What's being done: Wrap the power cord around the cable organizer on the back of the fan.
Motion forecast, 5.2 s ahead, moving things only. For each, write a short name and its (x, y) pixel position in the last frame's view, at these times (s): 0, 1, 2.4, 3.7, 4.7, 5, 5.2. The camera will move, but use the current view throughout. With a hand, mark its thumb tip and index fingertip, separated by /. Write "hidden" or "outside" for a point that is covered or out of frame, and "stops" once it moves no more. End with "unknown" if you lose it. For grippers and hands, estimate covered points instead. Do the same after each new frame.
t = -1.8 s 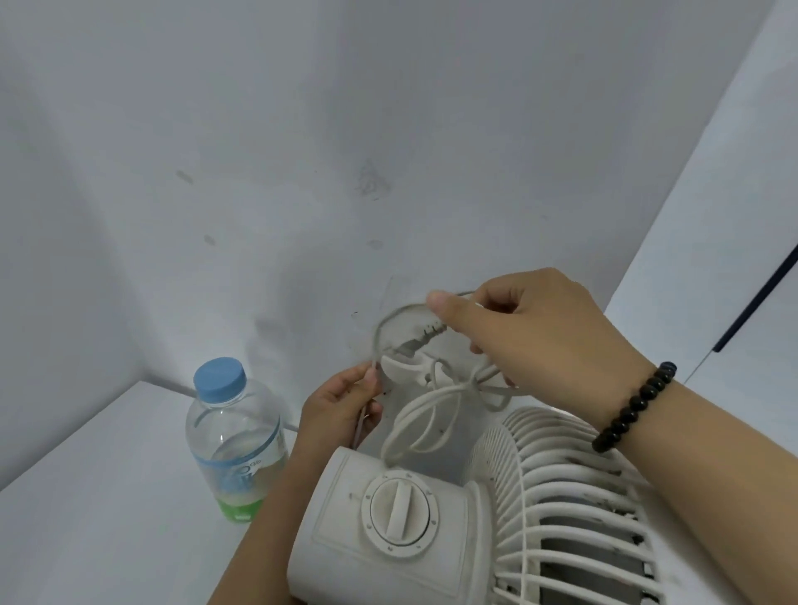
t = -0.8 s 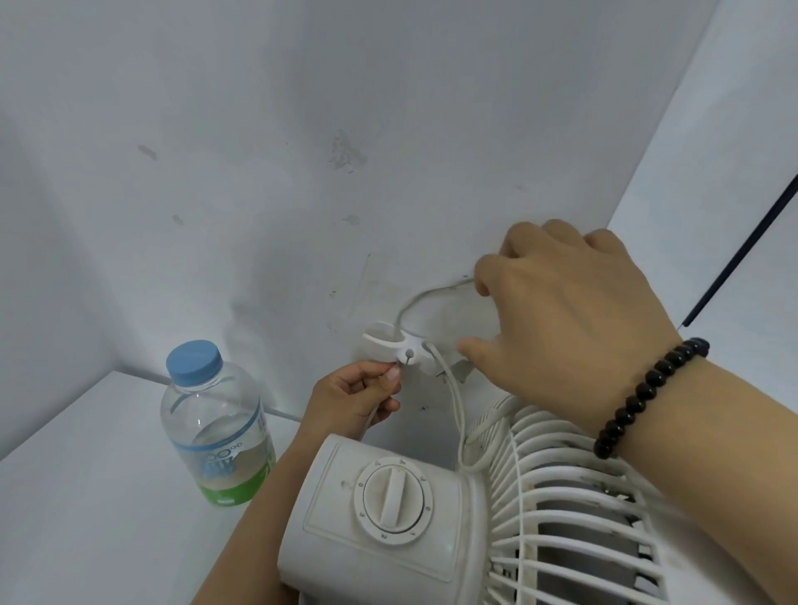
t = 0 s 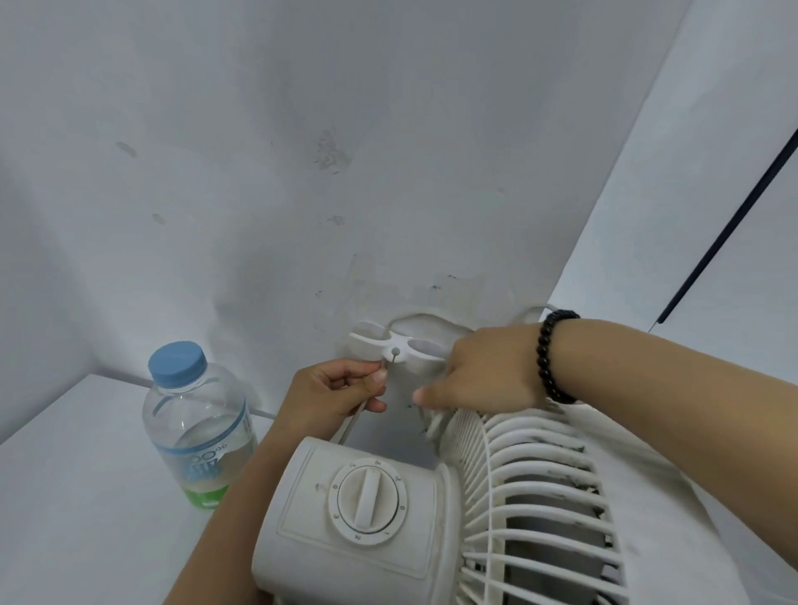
white power cord with plug: (436, 321) (458, 357) (421, 397) (345, 442) (329, 414) (339, 397) (341, 332)
left hand: (383, 378)/(383, 371) (393, 384)/(384, 382) (402, 384)/(386, 386) (376, 369)/(370, 397) (312, 335)/(316, 326) (323, 329)/(329, 299) (352, 348)/(362, 300)
right hand: (408, 395)/(465, 417) (463, 389)/(490, 412) (404, 319)/(387, 331) (407, 344)/(403, 336) (413, 348)/(395, 339) (415, 345)/(397, 339) (415, 341)/(395, 336)

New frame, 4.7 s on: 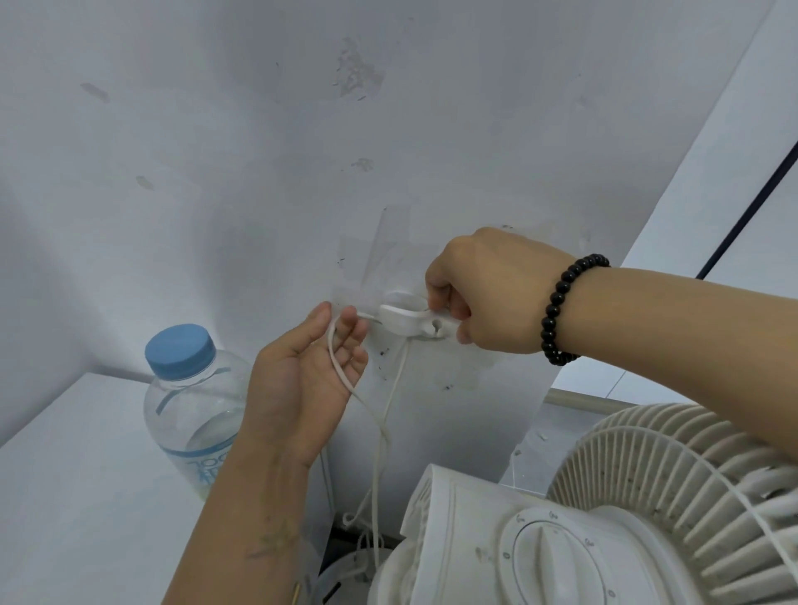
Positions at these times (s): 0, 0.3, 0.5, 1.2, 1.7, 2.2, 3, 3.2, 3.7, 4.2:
white power cord with plug: (362, 402) (375, 381) (378, 302) (389, 280) (423, 268) (454, 292) (472, 323) (459, 321) (481, 371) (465, 373)
left hand: (336, 312)/(339, 301) (350, 302)/(356, 265) (392, 321)/(400, 261) (386, 317)/(358, 205) (412, 326)/(396, 263) (435, 339)/(420, 315) (432, 332)/(413, 324) (433, 338)/(412, 319) (461, 382)/(437, 369) (482, 383)/(449, 342)
right hand: (459, 319)/(436, 310) (461, 316)/(437, 310) (461, 310)/(435, 307) (378, 288)/(398, 284) (438, 247)/(435, 240) (462, 263)/(475, 271) (508, 345)/(498, 351) (497, 343)/(488, 363) (480, 361)/(460, 374) (484, 359)/(462, 361)

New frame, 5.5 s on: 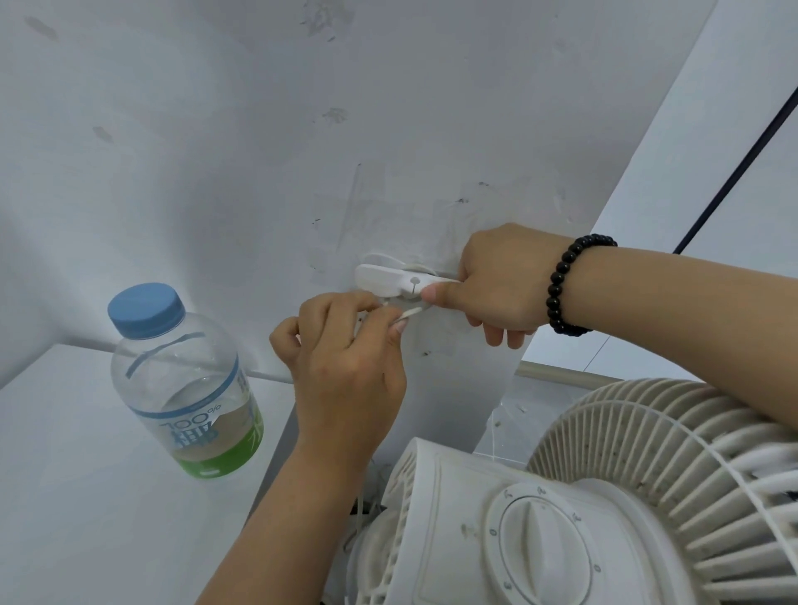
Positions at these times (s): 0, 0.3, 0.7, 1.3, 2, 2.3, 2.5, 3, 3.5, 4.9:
white power cord with plug: (409, 313) (406, 315) (376, 361) (363, 346) (364, 342) (360, 337) (358, 325) (428, 291) (414, 218) hidden
left hand: (387, 309)/(386, 313) (399, 315)/(396, 325) (389, 313)/(374, 347) (326, 298)/(358, 274) (348, 276)/(366, 252) (348, 267)/(374, 249) (352, 266)/(379, 256) (378, 267)/(379, 262) (370, 273)/(362, 269) (428, 308)/(435, 331)
right hand: (418, 284)/(478, 324) (415, 285)/(476, 325) (417, 287)/(476, 326) (416, 288)/(476, 329) (415, 290)/(473, 333) (423, 267)/(480, 283) (360, 293)/(375, 316) (374, 235)/(401, 280) (427, 191)/(446, 239) unknown

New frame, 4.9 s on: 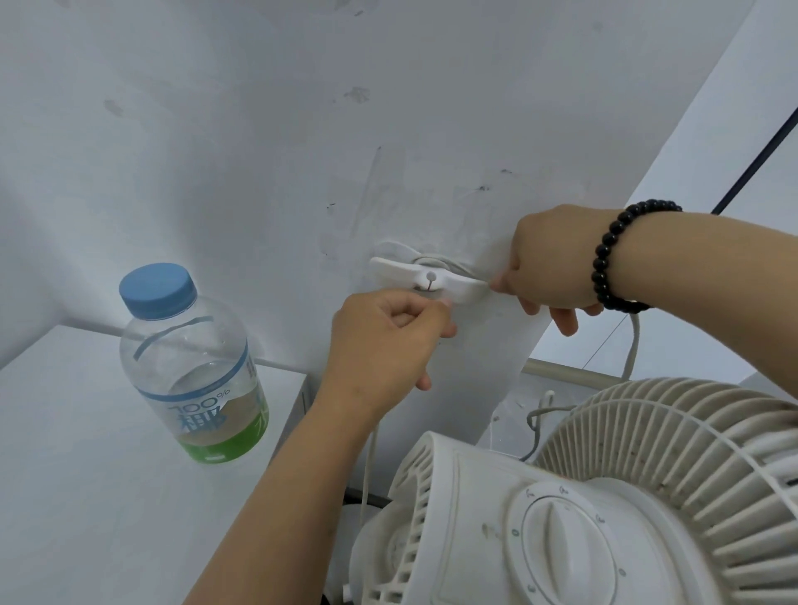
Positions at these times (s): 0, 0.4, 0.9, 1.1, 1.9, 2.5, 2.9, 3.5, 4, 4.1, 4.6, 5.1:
white power cord with plug: hidden (487, 289) (482, 323) (480, 337) (458, 337) (432, 325) (424, 285) (409, 264) (399, 268) (397, 268) (391, 270) (384, 284)
left hand: (442, 297)/(449, 321) (438, 299)/(455, 307) (458, 313)/(458, 306) (469, 310)/(455, 306) (440, 317)/(429, 309) (433, 333)/(428, 325) (394, 299)/(400, 299) (384, 283)/(393, 281) (377, 282)/(368, 251) (373, 281)/(373, 253) (363, 277)/(371, 259) (391, 294)/(377, 254)

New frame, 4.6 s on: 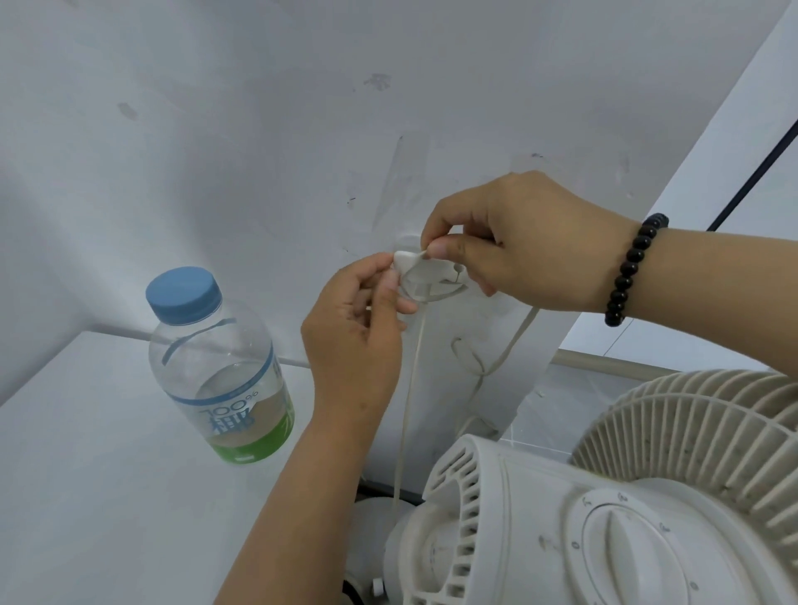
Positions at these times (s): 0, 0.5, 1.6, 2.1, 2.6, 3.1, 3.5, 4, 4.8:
white power cord with plug: (418, 264) (412, 280) (427, 219) (448, 228) (483, 239) (484, 258) (488, 260) (489, 264) (539, 318)
left hand: (387, 272)/(395, 254) (416, 289)/(401, 249) (409, 259)/(392, 259) (442, 278)/(413, 234) (436, 273)/(398, 254) (432, 274)/(398, 254) (433, 273)/(397, 255) (434, 273)/(460, 304) (475, 302)/(484, 301)
right hand: (425, 236)/(422, 255) (410, 225)/(403, 247) (446, 191)/(462, 210) (471, 206)/(490, 221) (534, 218)/(540, 239) (527, 257)/(549, 276) (547, 289)/(529, 296) (528, 268)/(524, 295) (504, 302)/(499, 316)

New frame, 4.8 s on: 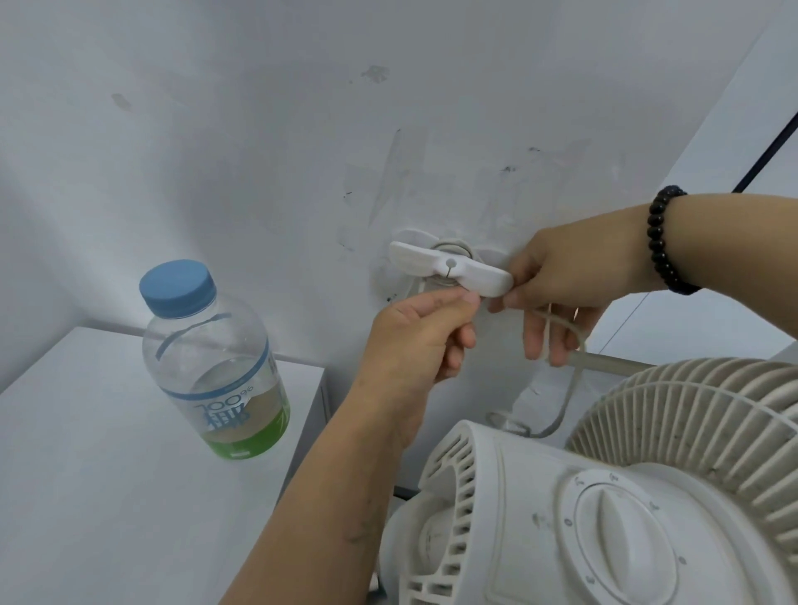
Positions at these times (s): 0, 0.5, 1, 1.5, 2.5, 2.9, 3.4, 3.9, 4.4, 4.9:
white power cord with plug: (536, 313) (499, 321) (462, 312) (425, 295) (386, 351) (397, 337) (433, 294) (450, 296) (489, 227) (510, 243)
left hand: (473, 297)/(482, 296) (515, 325)/(510, 318) (462, 312)/(439, 349) (416, 278)/(399, 320) (373, 260)/(336, 231) (362, 272)/(337, 245) (422, 256)/(364, 204) (441, 261)/(365, 197) (430, 269)/(407, 239) (422, 267)/(398, 250)
right hand: (501, 297)/(496, 312) (485, 304)/(507, 336) (463, 281)/(516, 318) (465, 277)/(523, 317) (467, 279)/(528, 314) (464, 278)/(526, 314) (483, 263)/(528, 303) (439, 295)/(430, 290) (493, 218)/(526, 257) (525, 241)/(572, 267)

